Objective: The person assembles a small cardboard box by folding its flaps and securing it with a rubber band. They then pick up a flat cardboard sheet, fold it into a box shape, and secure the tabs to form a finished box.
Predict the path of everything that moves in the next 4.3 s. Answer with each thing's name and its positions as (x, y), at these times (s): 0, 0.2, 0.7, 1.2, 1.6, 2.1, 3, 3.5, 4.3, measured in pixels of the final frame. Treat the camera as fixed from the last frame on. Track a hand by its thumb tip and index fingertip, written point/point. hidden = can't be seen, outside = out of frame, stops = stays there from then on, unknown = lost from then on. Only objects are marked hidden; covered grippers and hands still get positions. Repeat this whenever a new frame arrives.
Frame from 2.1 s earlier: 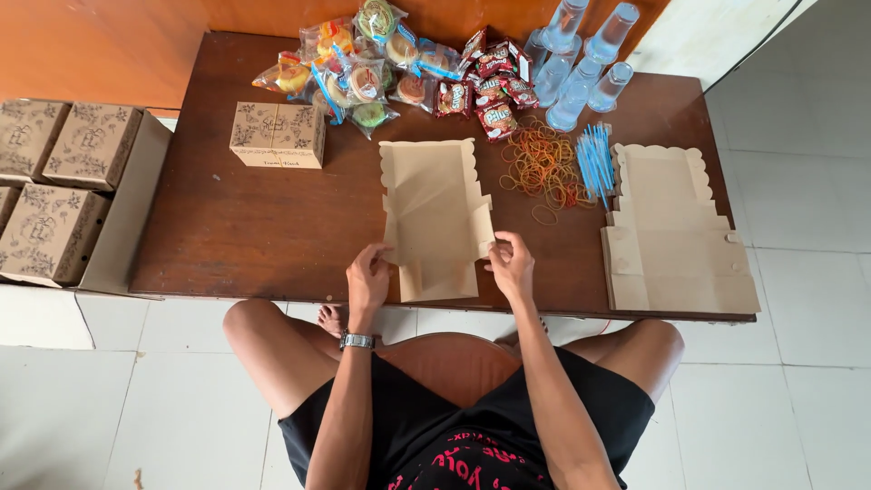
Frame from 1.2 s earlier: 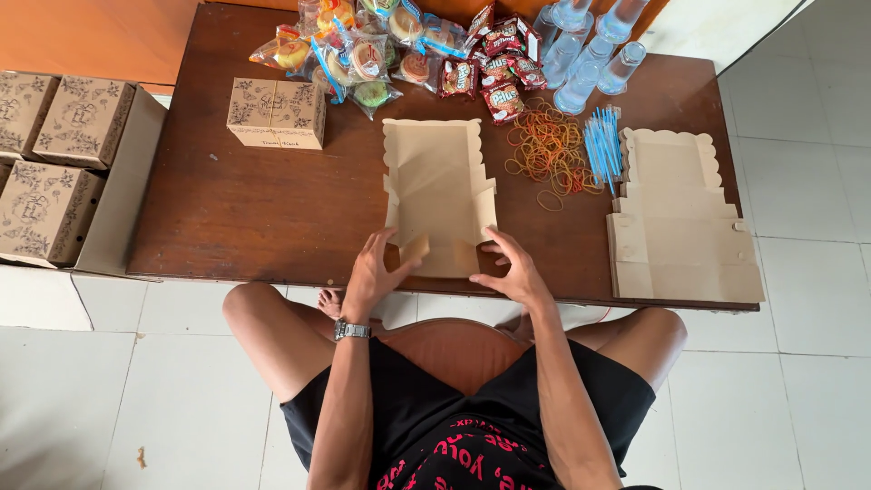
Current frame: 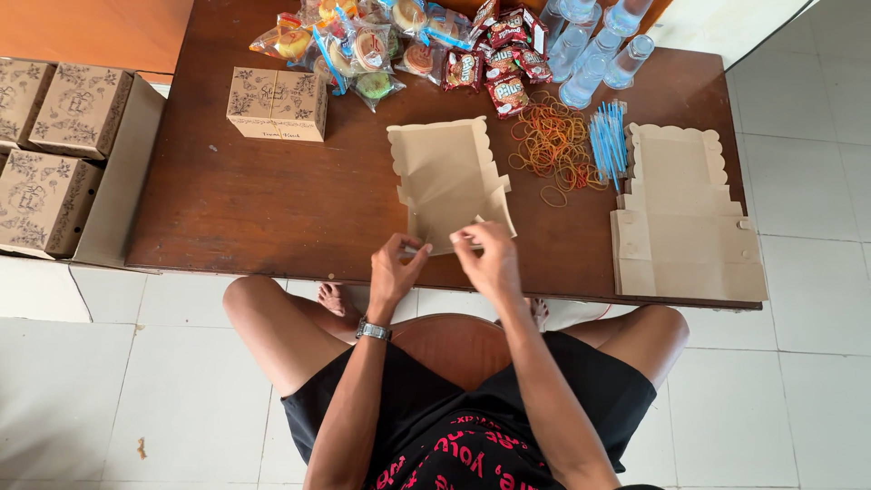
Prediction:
left hand: (433, 248)/(419, 246) (440, 254)/(429, 251) (422, 247)/(412, 245) (415, 249)/(424, 248) (425, 246)/(417, 243) stops
right hand: (454, 238)/(458, 236) (433, 238)/(443, 243) (439, 242)/(438, 240) (442, 241)/(438, 240) (442, 242)/(436, 237) stops

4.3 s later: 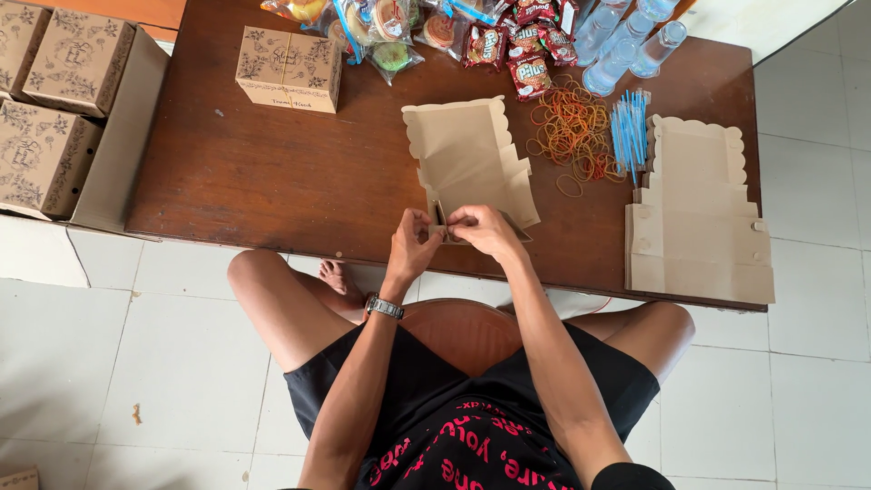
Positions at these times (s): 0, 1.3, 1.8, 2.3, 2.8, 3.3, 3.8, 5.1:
scalloped brown cardboard box blank: (468, 170) (481, 175) stops
left hand: (440, 234)/(427, 225) (441, 232)/(436, 218) (442, 230)/(440, 220) (440, 230)/(439, 219) (441, 233)/(437, 227) (433, 229)/(430, 226) (525, 255)/(505, 255) (521, 246)/(513, 232)
right hand: (450, 232)/(446, 223) (450, 225)/(448, 221) (447, 226)/(440, 217) (443, 227)/(438, 218) (444, 226)/(441, 218) (538, 214)/(538, 207) (523, 237)/(526, 236) (517, 236)/(516, 236)

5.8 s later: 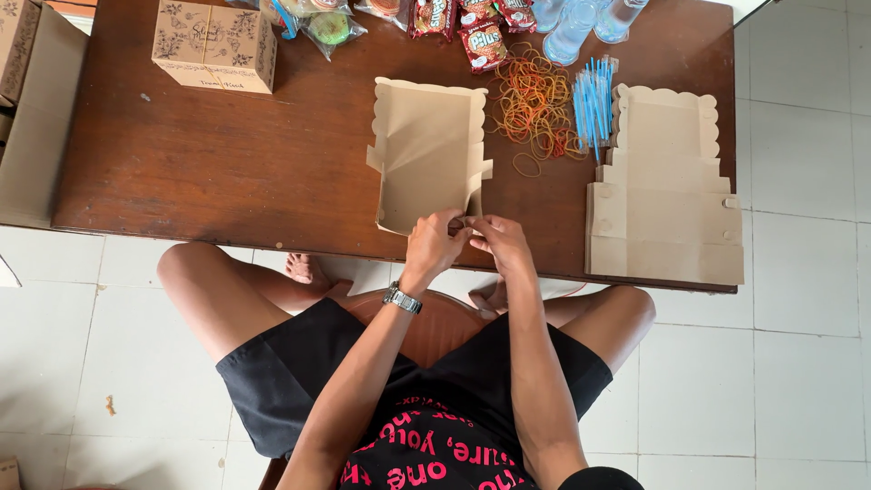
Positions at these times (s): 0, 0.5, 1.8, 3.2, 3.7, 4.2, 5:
left hand: (468, 234)/(464, 216) (468, 231)/(464, 214) (464, 217)/(464, 209) (465, 201)/(466, 207) (449, 194)/(445, 182) (384, 198)/(361, 166) (384, 198)/(388, 162)
right hand: (469, 221)/(470, 225) (465, 222)/(464, 225) (474, 219)/(474, 216) (469, 216)/(474, 214) (474, 215)/(479, 217) (474, 217)/(489, 194) (466, 201)/(476, 173)

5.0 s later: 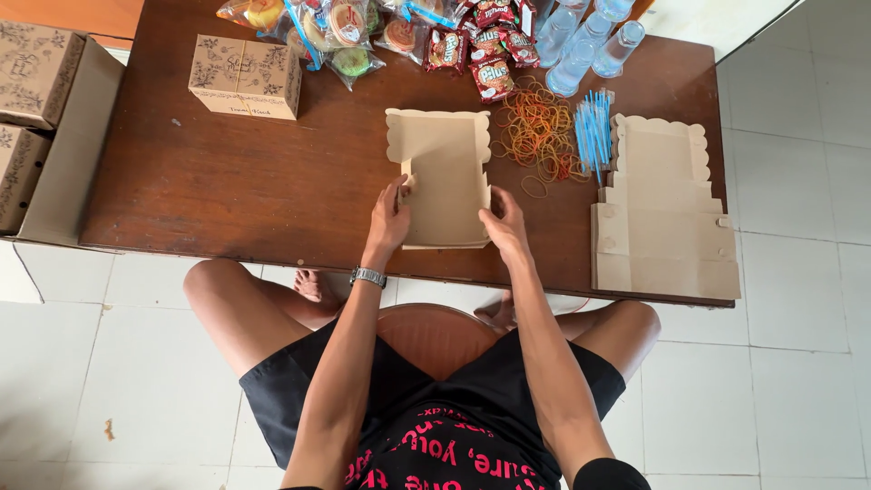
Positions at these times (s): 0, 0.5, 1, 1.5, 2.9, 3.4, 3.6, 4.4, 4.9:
left hand: (403, 212)/(407, 179) (412, 216)/(415, 173) (409, 211)/(408, 188) (418, 203)/(399, 184) (411, 189)/(405, 182) stops
right hand: (480, 215)/(489, 189) (474, 217)/(475, 191) (475, 208)/(482, 195) (471, 207)/(485, 178) (485, 199)/(488, 176) (495, 185)/(492, 189) (492, 196)/(485, 197) (485, 195)/(487, 194) (485, 198)/(485, 197)

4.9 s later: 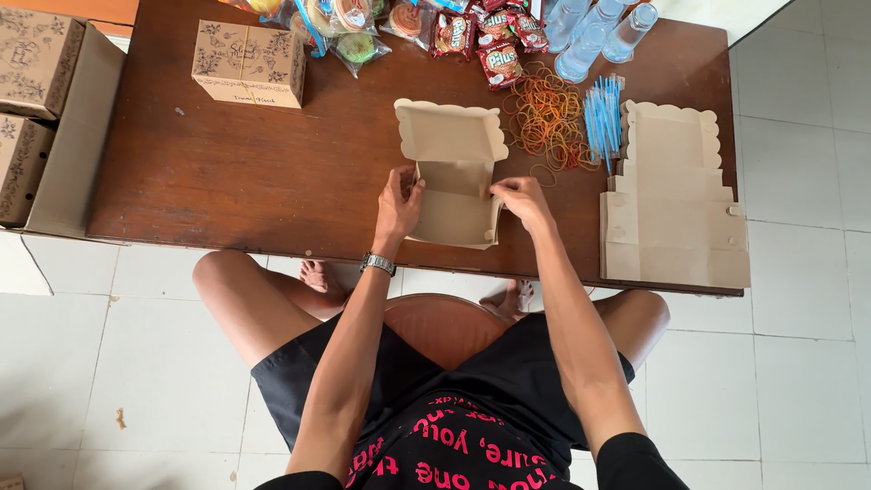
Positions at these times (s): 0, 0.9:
left hand: (422, 183)/(415, 170) (426, 180)/(413, 190)

